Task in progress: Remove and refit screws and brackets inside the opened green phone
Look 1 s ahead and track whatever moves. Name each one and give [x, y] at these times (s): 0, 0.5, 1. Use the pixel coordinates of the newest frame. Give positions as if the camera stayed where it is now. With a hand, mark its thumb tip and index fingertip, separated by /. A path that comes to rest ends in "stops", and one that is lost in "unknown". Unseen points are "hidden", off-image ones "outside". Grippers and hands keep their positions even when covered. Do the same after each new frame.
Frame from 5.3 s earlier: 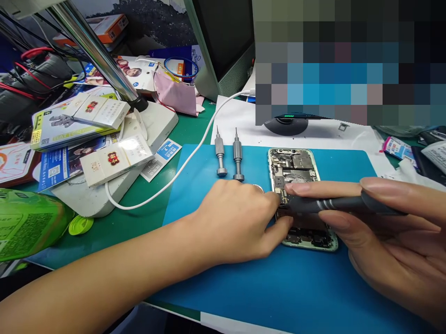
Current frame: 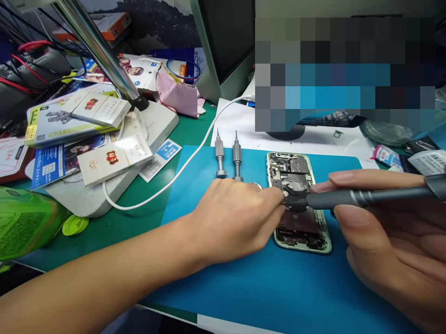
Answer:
grey precision screwdriver: [237, 156] [237, 156] [224, 135]
silver-grey precision screwdriver: [220, 154] [220, 154] [201, 138]
left hand: [277, 203]/[268, 207] [237, 166]/[230, 171] [233, 159]/[226, 164]

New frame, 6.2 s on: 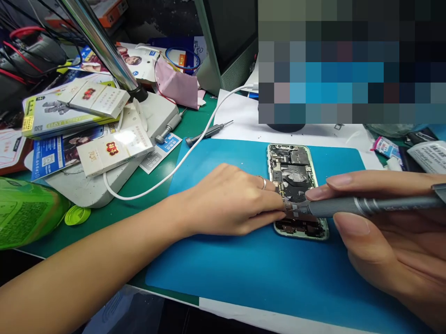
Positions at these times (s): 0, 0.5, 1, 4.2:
dark grey precision screwdriver: hidden [397, 195] [417, 195] [380, 206]
left hand: [283, 210]/[276, 209] [247, 169]/[242, 171] [248, 179]/[242, 171] [284, 225]/[284, 213]

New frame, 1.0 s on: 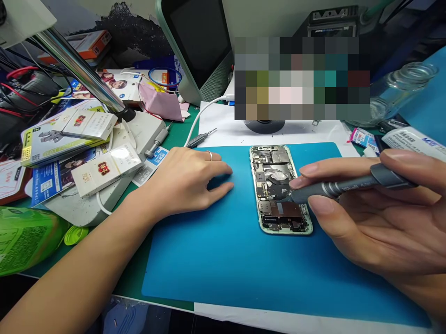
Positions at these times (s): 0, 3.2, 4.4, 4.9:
dark grey precision screwdriver: [345, 186] [334, 198] hidden [354, 198]
left hand: [231, 184]/[226, 177] [266, 225]/[267, 212] [269, 218]/[271, 214] [244, 180]/[242, 183]

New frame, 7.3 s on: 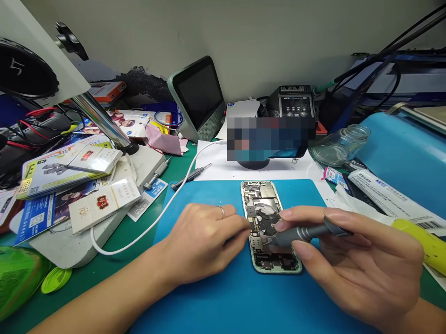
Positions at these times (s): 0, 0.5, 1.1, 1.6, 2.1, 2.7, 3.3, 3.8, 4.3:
dark grey precision screwdriver: [307, 233] [302, 231] [301, 230] [300, 228] [298, 221] [297, 221] [298, 218] [326, 212] [321, 218]
left hand: [246, 228]/[244, 231] [206, 186]/[201, 197] [213, 186]/[211, 191] [180, 187]/[187, 190] [215, 193]/[214, 192] [222, 197]/[230, 198] [220, 194]/[231, 184] [184, 172]/[189, 160] [171, 188]/[172, 185]
right hand: [298, 237]/[322, 210] [295, 237]/[312, 212] [295, 238]/[315, 210] [293, 232]/[304, 207] [292, 229]/[310, 198] [287, 231]/[309, 199] [289, 229]/[313, 198] [303, 221]/[367, 185] [295, 227]/[342, 197]

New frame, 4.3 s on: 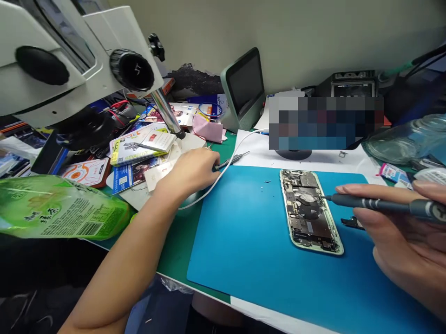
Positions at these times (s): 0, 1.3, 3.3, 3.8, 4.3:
dark grey precision screwdriver: [380, 204] [277, 218] [241, 170] stops
grey precision screwdriver: [229, 161] [231, 146] [375, 229] [356, 227] [353, 227]
left hand: [216, 171]/[216, 169] [237, 144]/[233, 148] [296, 228]/[290, 233] [291, 239]/[285, 248] [288, 241]/[284, 250]
right hand: [344, 215]/[412, 178] [303, 212]/[270, 207] [352, 240]/[371, 207] [344, 233]/[346, 213] [341, 230]/[335, 212]

